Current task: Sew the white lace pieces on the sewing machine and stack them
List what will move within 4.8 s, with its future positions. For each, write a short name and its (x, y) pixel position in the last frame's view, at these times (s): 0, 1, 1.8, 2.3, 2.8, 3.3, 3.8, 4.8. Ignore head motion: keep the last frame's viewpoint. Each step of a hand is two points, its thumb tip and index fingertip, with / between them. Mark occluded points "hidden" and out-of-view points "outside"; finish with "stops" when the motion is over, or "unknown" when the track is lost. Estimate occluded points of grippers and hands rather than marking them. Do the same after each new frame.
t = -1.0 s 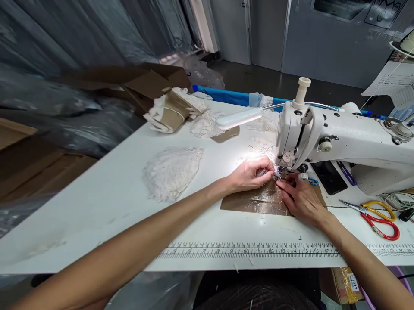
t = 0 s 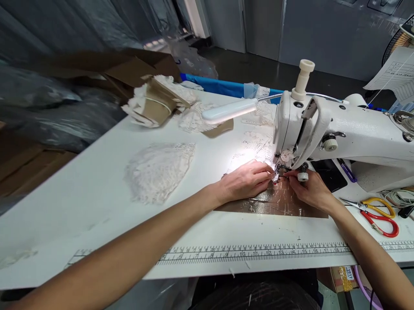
white lace piece: (257, 162) (254, 161) (258, 165) (254, 166) (255, 161) (253, 158) (253, 161) (251, 181)
left hand: (272, 179)/(272, 180) (272, 179)/(272, 180) (270, 185)/(270, 186) (268, 188)/(265, 187) (268, 187)/(268, 182) (270, 186)/(267, 180) (270, 175)/(271, 174) (255, 157)/(257, 163)
right hand: (291, 178)/(285, 181) (291, 181)/(280, 178) (284, 187)/(275, 179) (282, 189)/(273, 179) (282, 188)/(275, 177) (293, 169)/(289, 180) (302, 172)/(297, 173) (303, 175)/(299, 171)

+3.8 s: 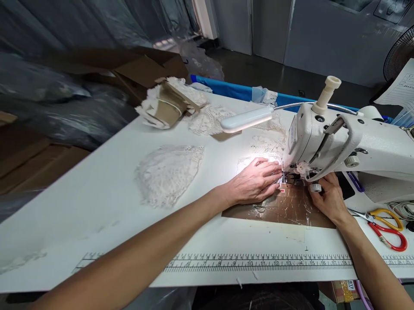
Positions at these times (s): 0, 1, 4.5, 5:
white lace piece: (264, 168) (258, 190) (271, 155) (271, 155)
white lace piece: (169, 174) (169, 174) (221, 213) (264, 245)
left hand: (279, 182)/(279, 181) (265, 163)/(266, 169) (212, 191)/(213, 196) (272, 235)/(284, 224)

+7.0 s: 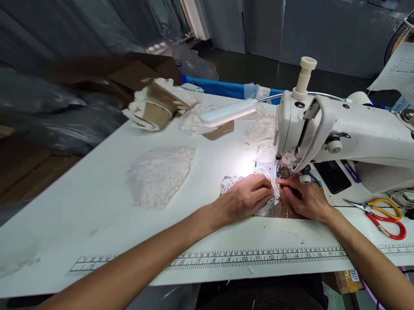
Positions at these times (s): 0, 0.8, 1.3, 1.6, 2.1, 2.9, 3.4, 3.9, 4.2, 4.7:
left hand: (271, 193)/(270, 197) (273, 196)/(275, 198) (273, 195)/(275, 199) (272, 194)/(273, 189) (272, 195)/(271, 189) (270, 187)/(274, 183) stops
right hand: (284, 188)/(277, 182) (285, 192)/(275, 184) (286, 201)/(272, 199) (286, 202)/(273, 198) (286, 202)/(274, 198) (283, 202)/(271, 195) (283, 201)/(270, 191) (283, 197)/(271, 190) stops

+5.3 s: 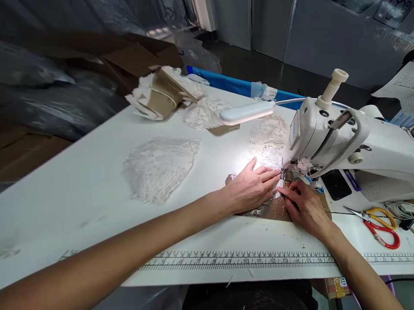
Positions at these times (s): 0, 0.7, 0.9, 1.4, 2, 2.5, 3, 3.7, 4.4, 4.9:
white lace piece: (265, 183) (268, 166) (268, 165) (271, 165) (271, 163) (268, 166) (268, 166) (267, 169) (265, 167) (265, 165)
left hand: (276, 186)/(278, 181) (276, 174)/(273, 172) (276, 178)/(276, 181) (281, 181)/(276, 184) (281, 180)/(275, 182) (279, 185)/(273, 185) (278, 186)/(273, 187) (278, 190)/(276, 189) (275, 191)/(272, 188) (276, 188)/(275, 183)
right hand: (287, 198)/(277, 189) (302, 184)/(294, 182) (299, 183)/(292, 183) (299, 185)/(295, 187) (299, 186)/(294, 188) (301, 185)/(297, 192) (301, 186)/(292, 186) (293, 189)/(283, 180) (286, 193)/(279, 182) (287, 193)/(280, 181)

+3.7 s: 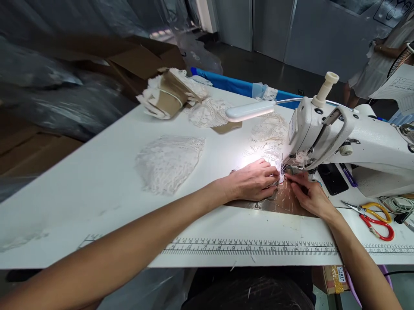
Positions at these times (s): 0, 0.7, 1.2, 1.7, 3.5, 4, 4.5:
white lace piece: (267, 164) (265, 163) (265, 161) (265, 160) (270, 156) stops
white lace piece: (169, 164) (169, 164) (169, 164) (169, 164) (174, 158) (226, 197) (232, 197)
left hand: (277, 185)/(275, 184) (274, 186)/(271, 184) (276, 183)/(274, 179) (276, 184)/(276, 175) (171, 165)/(167, 169) (225, 187)/(224, 186) (234, 176)/(233, 179)
right hand: (291, 184)/(282, 176) (285, 188)/(278, 178) (286, 188)/(279, 177) (298, 172)/(295, 179) unknown

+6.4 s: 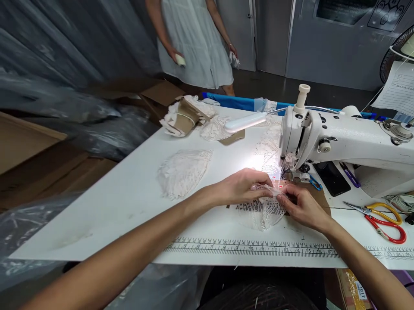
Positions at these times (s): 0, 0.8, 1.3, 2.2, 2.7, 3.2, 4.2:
white lace piece: (267, 205) (269, 193) stops
left hand: (274, 191)/(269, 192) (270, 204)/(269, 196) (267, 189)/(264, 193) (273, 195)/(277, 195) (275, 198)/(277, 200) (272, 190)/(274, 194) (275, 197)/(276, 198)
right hand: (277, 196)/(279, 205) (294, 187)/(293, 193) (283, 196)/(275, 189) (286, 207)/(275, 205) (290, 206)/(278, 204) (289, 208)/(276, 204) (290, 201)/(276, 192)

